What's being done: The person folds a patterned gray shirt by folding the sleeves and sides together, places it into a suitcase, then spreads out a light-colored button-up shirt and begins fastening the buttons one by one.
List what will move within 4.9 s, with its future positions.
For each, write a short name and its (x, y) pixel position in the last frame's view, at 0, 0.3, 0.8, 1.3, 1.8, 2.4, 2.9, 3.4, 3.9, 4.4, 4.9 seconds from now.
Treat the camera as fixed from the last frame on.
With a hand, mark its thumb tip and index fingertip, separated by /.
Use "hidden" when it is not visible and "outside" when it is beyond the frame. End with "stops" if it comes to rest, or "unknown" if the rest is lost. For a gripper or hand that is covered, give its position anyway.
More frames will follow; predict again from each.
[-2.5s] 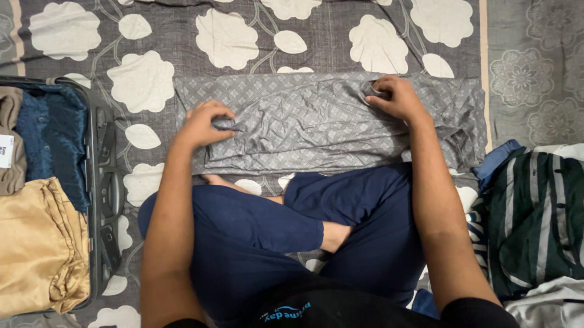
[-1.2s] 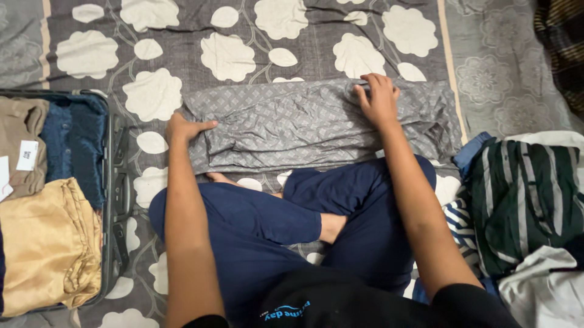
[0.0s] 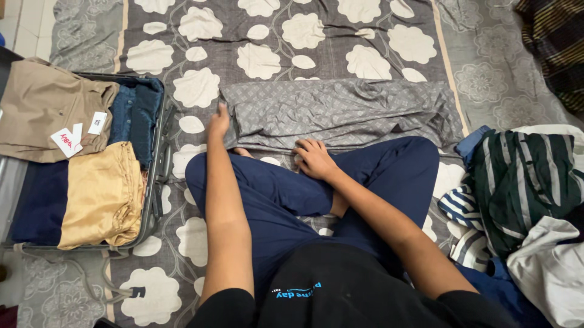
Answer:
gray patterned shirt: (336, 115) (338, 112) (354, 112) (359, 109) (360, 111) (353, 109) (358, 110) (360, 107) stops
left hand: (227, 99)/(223, 115) (245, 119)/(220, 116) (264, 105)/(257, 87) (302, 122)/(302, 119) (291, 129)/(273, 115) (300, 132)/(289, 115) (293, 125)/(278, 119) (292, 127)/(279, 120) (294, 125)/(283, 120) (307, 133)/(296, 117) (283, 119)/(287, 115)
right hand: (298, 163)/(294, 151) (298, 162)/(294, 150) (297, 148)/(297, 137) (318, 123)/(315, 122) (318, 128)/(321, 117) (319, 128)/(323, 113) (329, 127)/(345, 107) (323, 88)/(324, 81) (335, 88)/(339, 76) (288, 104)/(305, 83) (301, 106)/(310, 81)

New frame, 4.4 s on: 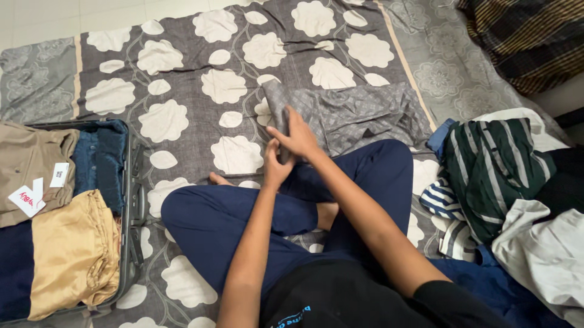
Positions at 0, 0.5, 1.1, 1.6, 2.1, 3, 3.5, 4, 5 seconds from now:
gray patterned shirt: (342, 117) (342, 118) (294, 121) (296, 122) (310, 119) (307, 126) (307, 129) (309, 123) (270, 139)
left hand: (294, 152)/(281, 138) (268, 142)/(271, 137) (231, 139)/(222, 137) (284, 149)/(269, 136) (284, 150)/(266, 136) (289, 154)/(270, 138) (293, 134)/(268, 125) (294, 125)/(275, 109) (250, 145)/(244, 138)
right hand: (271, 128)/(284, 104) (283, 127)/(288, 101) (241, 114)/(253, 86) (312, 121)/(325, 104) (339, 115)/(346, 99) (338, 107)/(349, 95) (322, 121)/(331, 106) (310, 125)/(328, 113) (303, 128)/(311, 123)

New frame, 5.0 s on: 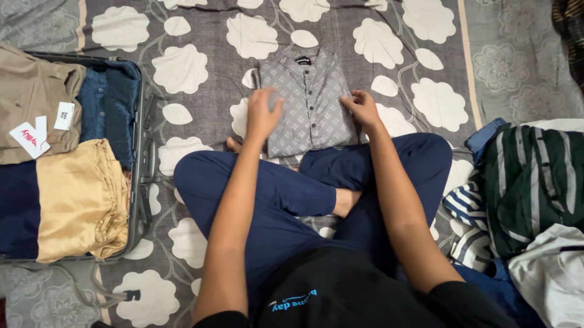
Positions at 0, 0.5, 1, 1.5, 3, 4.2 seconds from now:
gray patterned shirt: (306, 102) (306, 103) (301, 103) (294, 101) (305, 97) (308, 94)
left hand: (285, 104)/(280, 95) (270, 92)/(263, 97) (255, 73)/(256, 76) (255, 73)/(248, 87) (279, 111)/(257, 118) (279, 111)/(266, 116)
right hand: (343, 97)/(351, 92) (341, 96)/(344, 102) (337, 86)/(337, 81) (329, 95)/(336, 101) (345, 103)/(341, 108) (340, 124)/(339, 115)

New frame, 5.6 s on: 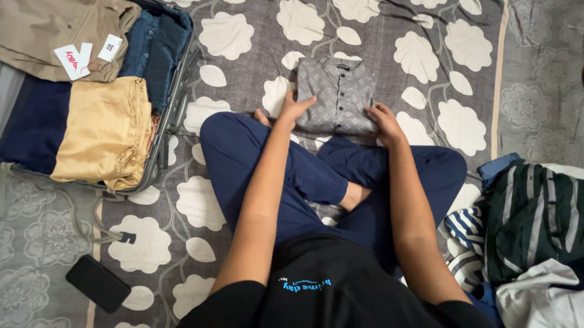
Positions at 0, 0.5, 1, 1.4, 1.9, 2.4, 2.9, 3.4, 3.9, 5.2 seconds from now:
gray patterned shirt: (335, 96) (290, 46) (63, 24) (83, 22) (76, 18) (81, 21) (94, 31) (76, 21) (81, 12) (110, 8)
left hand: (315, 99)/(299, 90) (261, 61)/(245, 37) (13, 5)/outside (43, 21)/(27, 22) (42, 17)/(17, 13) (85, 48)/(28, 25) (90, 51)/(50, 39) (78, 45)/(30, 33) (72, 37)/(48, 19) (166, 39)/(144, 21)
right hand: (365, 111)/(369, 102) (310, 80)/(319, 55) (86, 47)/(116, 19) (98, 57)/(122, 30) (93, 58)/(114, 16) (66, 3)/outside (64, 8)/outside outside (127, 26)/(132, 16) (403, 227)/(386, 220)

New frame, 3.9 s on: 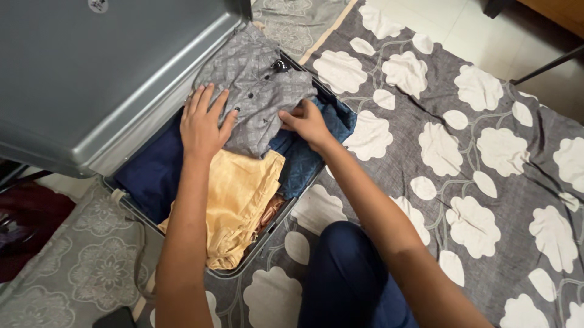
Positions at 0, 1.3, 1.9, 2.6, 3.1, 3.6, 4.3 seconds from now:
gray patterned shirt: (252, 91) (305, 115) (320, 149) hidden hidden hidden hidden
left hand: (235, 112)/(226, 91) (299, 125)/(289, 104) (294, 140)/(290, 124) outside/(449, 324) outside outside outside

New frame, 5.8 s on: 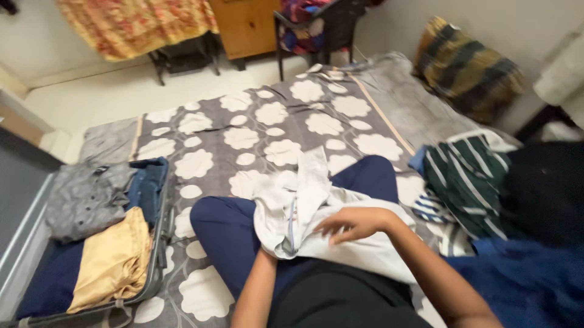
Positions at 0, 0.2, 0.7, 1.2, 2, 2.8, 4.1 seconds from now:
off-white button-up shirt: (315, 214) (320, 216) (311, 217) (303, 179) (304, 206) (277, 224) (274, 234)
left hand: (299, 213)/(294, 201) (295, 212)/(291, 201) (286, 215)/(281, 205) (248, 206)/(248, 197) (278, 220)/(263, 205) (233, 187)/(233, 178) (296, 176)/(291, 163)
right hand: (334, 242)/(317, 231) (341, 191)/(339, 173) (341, 224)/(338, 201) (361, 161)/(349, 137) (339, 213)/(326, 189) (336, 236)/(316, 205) (318, 198)/(318, 160)

